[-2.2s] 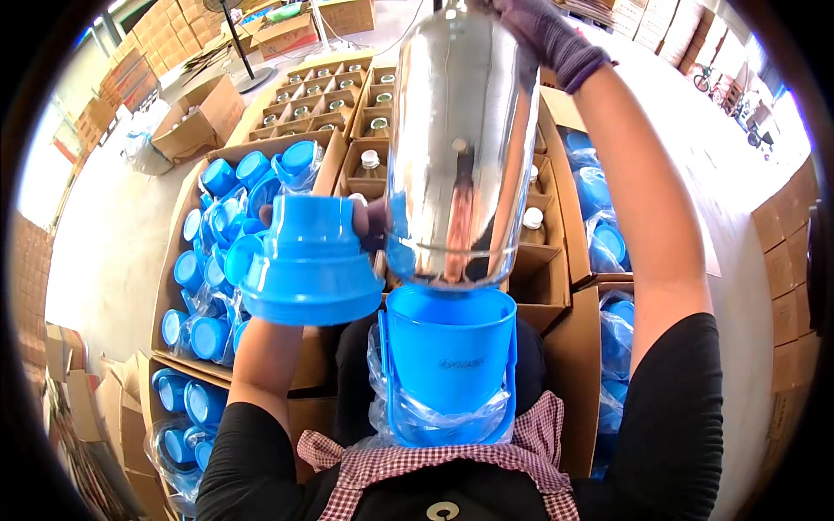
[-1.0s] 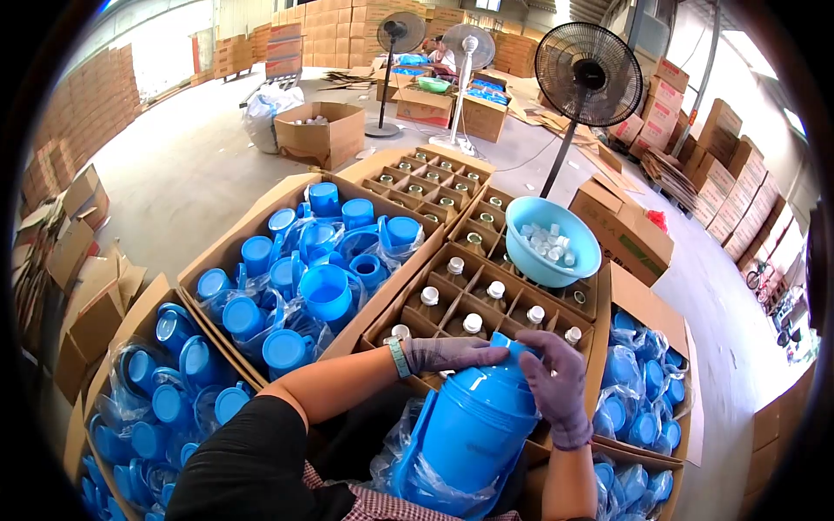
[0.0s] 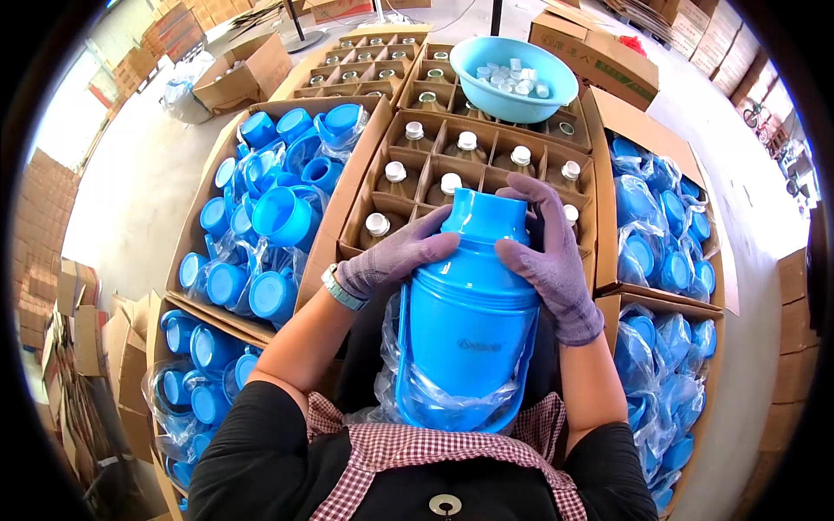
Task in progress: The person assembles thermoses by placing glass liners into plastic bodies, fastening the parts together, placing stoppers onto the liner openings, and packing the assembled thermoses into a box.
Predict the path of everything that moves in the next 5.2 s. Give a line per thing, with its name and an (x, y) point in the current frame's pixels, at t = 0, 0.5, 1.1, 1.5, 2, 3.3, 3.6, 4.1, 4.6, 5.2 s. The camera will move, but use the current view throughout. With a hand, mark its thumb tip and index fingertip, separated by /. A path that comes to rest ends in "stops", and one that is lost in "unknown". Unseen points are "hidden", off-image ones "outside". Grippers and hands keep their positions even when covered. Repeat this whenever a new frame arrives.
blue thermos shoulder piece: (480, 241) (483, 245) (479, 247) (485, 243) (500, 289) (530, 426) outside outside (145, 271) (213, 337)
blue thermos body with handle: (464, 345) (469, 346) (464, 347) (467, 341) (469, 379) (435, 476) outside (412, 514) (372, 339) (447, 383)
clear plastic bag: (443, 393) (448, 397) (447, 399) (448, 389) (445, 430) (388, 491) (337, 519) (368, 516) (420, 414) (483, 416)
left hand: (458, 238)/(467, 210) (445, 234)/(489, 209) (432, 238)/(481, 215) (476, 254)/(456, 215) (478, 265)/(496, 228) (450, 517)/(454, 400) (337, 505)/(405, 397) outside/(410, 415) (193, 371)/(230, 327) (263, 390)/(322, 357)
right hand: (495, 247)/(513, 179) (490, 260)/(496, 148) (470, 267)/(503, 168) (545, 263)/(509, 189) (504, 308)/(455, 193) (530, 390)/(526, 356) outside outside (564, 445)/(587, 437) (534, 463)/(564, 437)

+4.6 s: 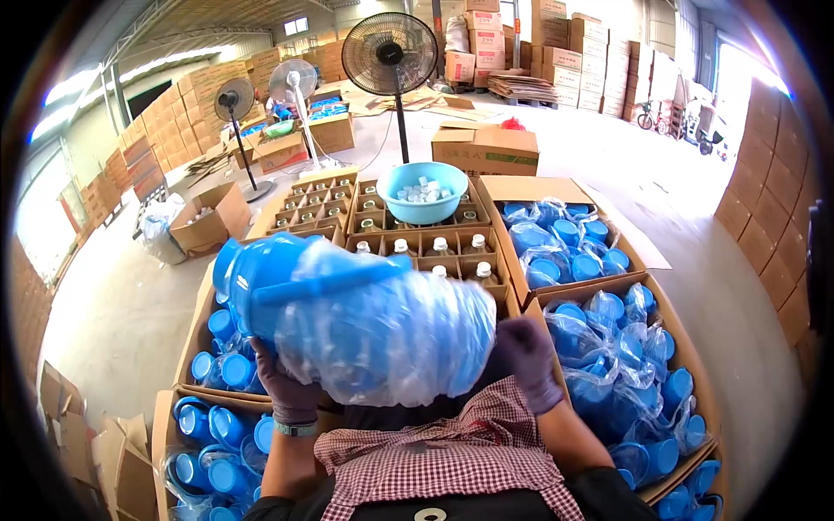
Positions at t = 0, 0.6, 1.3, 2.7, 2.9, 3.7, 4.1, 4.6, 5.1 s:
silver glass liner: hidden hidden hidden (601, 450) (643, 467) hidden hidden hidden hidden
blue thermos shoulder piece: (245, 274) (291, 293) (291, 273) (590, 438) (620, 445) (640, 448) hidden hidden hidden
blue thermos body with handle: (365, 319) (411, 326) (401, 328) (546, 416) (586, 420) (559, 373) (533, 373) (493, 392) (480, 386)
clear plastic bag: (397, 332) (437, 337) (431, 344) (538, 412) (592, 394) (545, 365) (510, 352) (492, 381) (468, 380)
left hand: (261, 338)/(288, 312) (307, 346)/(341, 323) (285, 332)/(322, 315) (509, 397)/(519, 376) (594, 389)/(592, 371) (645, 429)/(657, 423) (573, 487)/(612, 483) (448, 397)/(428, 321) (423, 378)/(411, 371)
right hand: (493, 338)/(500, 321) (479, 353)/(483, 323) (454, 360)/(458, 338) (573, 470)/(619, 418) (595, 475)/(654, 427) (642, 463)/(665, 430) (590, 472)/(607, 438) (565, 453)/(582, 421) (556, 444)/(578, 411)

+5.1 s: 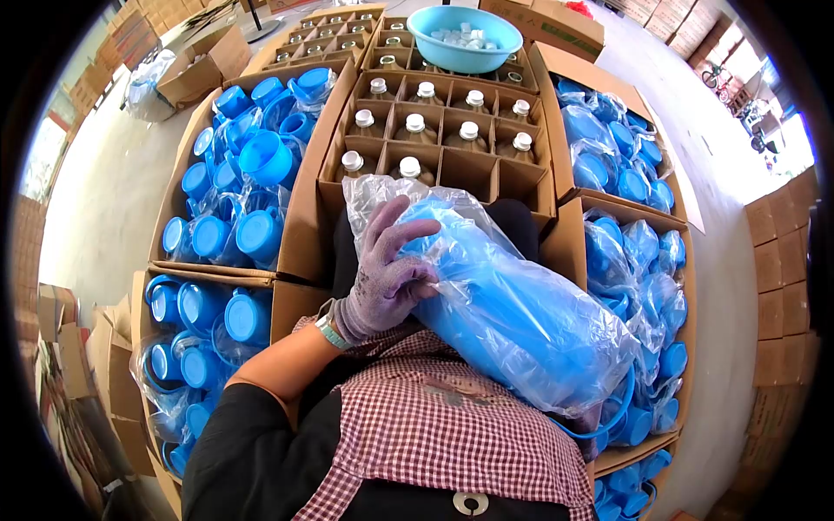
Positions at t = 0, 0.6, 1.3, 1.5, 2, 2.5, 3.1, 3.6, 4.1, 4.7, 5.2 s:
blue thermos shoulder piece: hidden hidden hidden hidden hidden hidden (660, 435) (669, 421) (656, 443) (696, 382) hidden
blue thermos body with handle: (508, 306) (495, 304) (484, 302) (494, 300) (483, 272) (669, 404) (634, 424) (642, 406) (629, 415) (647, 388) (595, 388)
clear plastic bag: (495, 293) (477, 292) (460, 284) (466, 278) (476, 260) (660, 422) (630, 421) (636, 402) (625, 411) (641, 388) (586, 376)
left hand: (442, 288)/(425, 273) (438, 295)/(420, 288) (435, 322)/(421, 309) (435, 363)/(431, 318) (577, 394)/(600, 373) (564, 503)/outside (579, 415)/(618, 416) (549, 352)/(586, 336) (548, 354)/(586, 344) (507, 320)/(541, 300) (499, 307)/(527, 286)
right hand: (568, 399)/(597, 362) (562, 408)/(600, 355) (570, 400)/(596, 356) (582, 393)/(599, 351) (571, 403)/(573, 367) (638, 499)/(668, 491) (677, 445)/(676, 416) (687, 429)/(690, 392) (639, 461)/(675, 427) (691, 398)/(697, 356) (582, 382)/(602, 358)

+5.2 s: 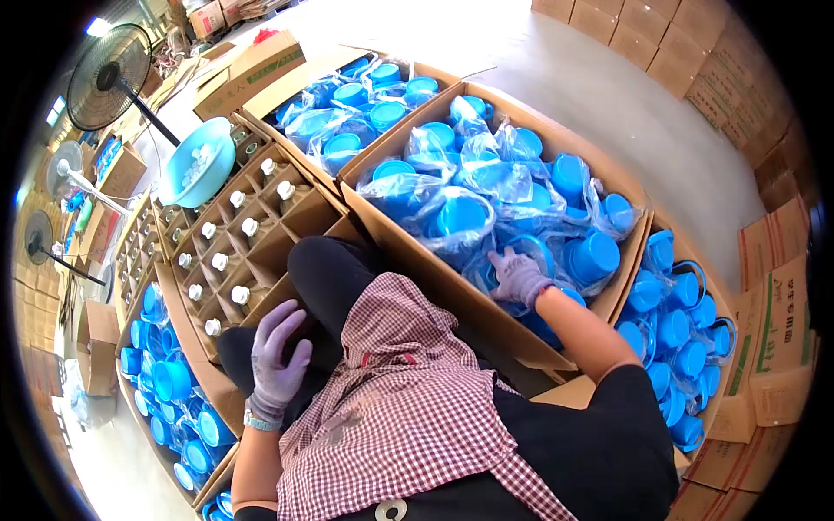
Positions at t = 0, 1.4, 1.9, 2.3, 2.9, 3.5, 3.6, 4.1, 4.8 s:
clear plastic bag: (495, 280) (533, 273) (533, 273) hidden hidden hidden hidden hidden hidden
blue thermos shell with handle: (532, 215) (530, 220) (533, 207) (449, 217) (247, 334) (225, 306) (241, 301) (211, 311) (214, 305)
clear plastic bag: hidden (512, 205) (518, 203) (397, 245) (260, 361) (246, 354) (266, 346) (232, 350) (238, 348)
left hand: (305, 342)/(300, 313) (247, 336)/(239, 316) (246, 333)/(237, 311) (252, 341)/(224, 296) (307, 412)/(256, 371) (187, 287)/(203, 271) (189, 280)/(212, 266) (169, 322)/(181, 297) (170, 344)/(170, 304)
right hand: (497, 287)/(494, 252) (513, 218)/(528, 206) (541, 183)/(546, 179) (563, 75)/(534, 67) (258, 352)/(245, 346) (265, 328)/(251, 330) (237, 302)/(216, 292) (214, 257)/(213, 246) (227, 241)/(233, 249)

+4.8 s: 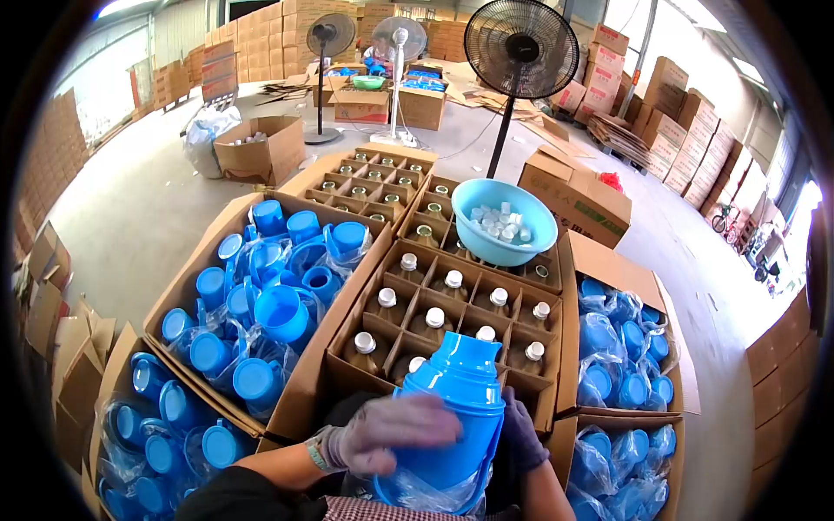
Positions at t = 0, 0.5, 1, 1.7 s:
clear plastic bag: (430, 492) (423, 491) (421, 488) (415, 477)
left hand: (402, 442)/(441, 403) (393, 408)/(425, 378) (388, 431)/(438, 404) (414, 343)/(432, 316)
right hand: (514, 392)/(492, 380) (514, 406)/(497, 377) (513, 389)/(500, 372) (490, 350)/(477, 342)

